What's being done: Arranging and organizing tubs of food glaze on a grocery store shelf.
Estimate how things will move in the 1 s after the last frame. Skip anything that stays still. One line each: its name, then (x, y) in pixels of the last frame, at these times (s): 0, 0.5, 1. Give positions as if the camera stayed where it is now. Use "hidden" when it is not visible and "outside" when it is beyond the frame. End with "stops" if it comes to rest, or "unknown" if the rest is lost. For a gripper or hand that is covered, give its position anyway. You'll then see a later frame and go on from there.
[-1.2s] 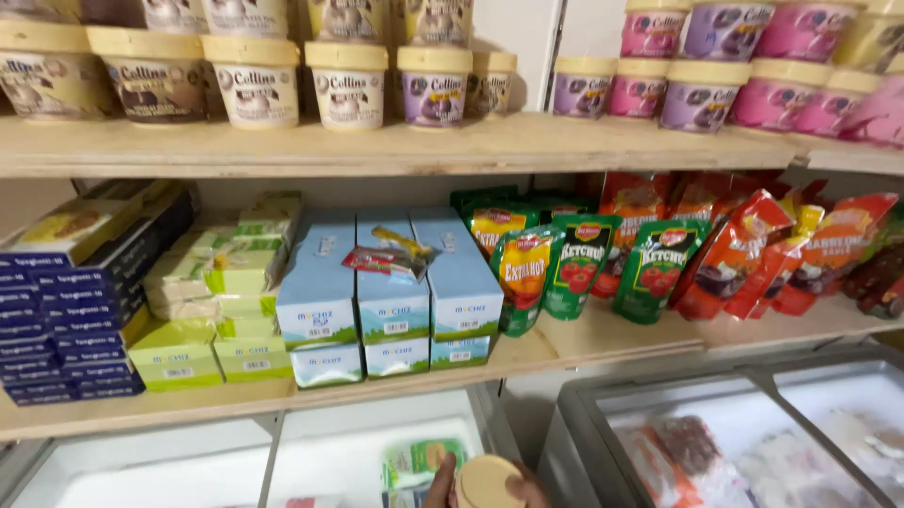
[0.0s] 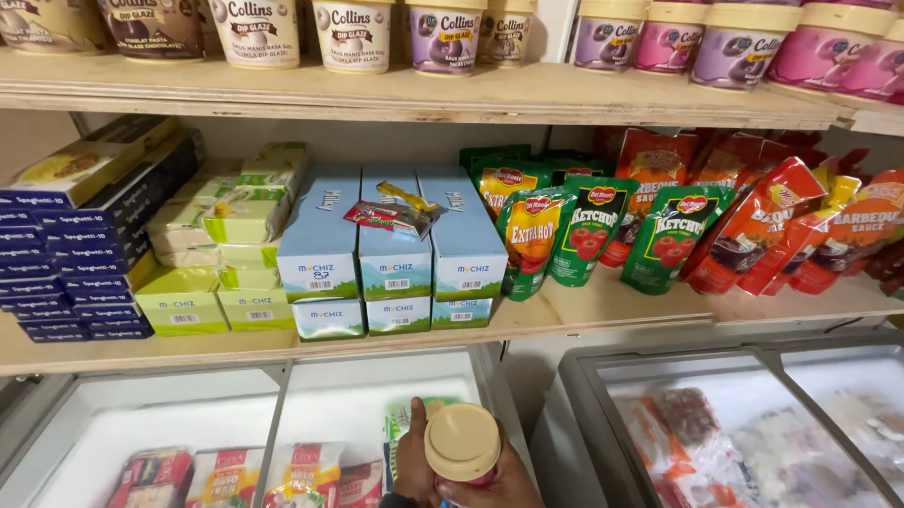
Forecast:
pink glaze tub with cream lid: (463, 446) (501, 409) (542, 368)

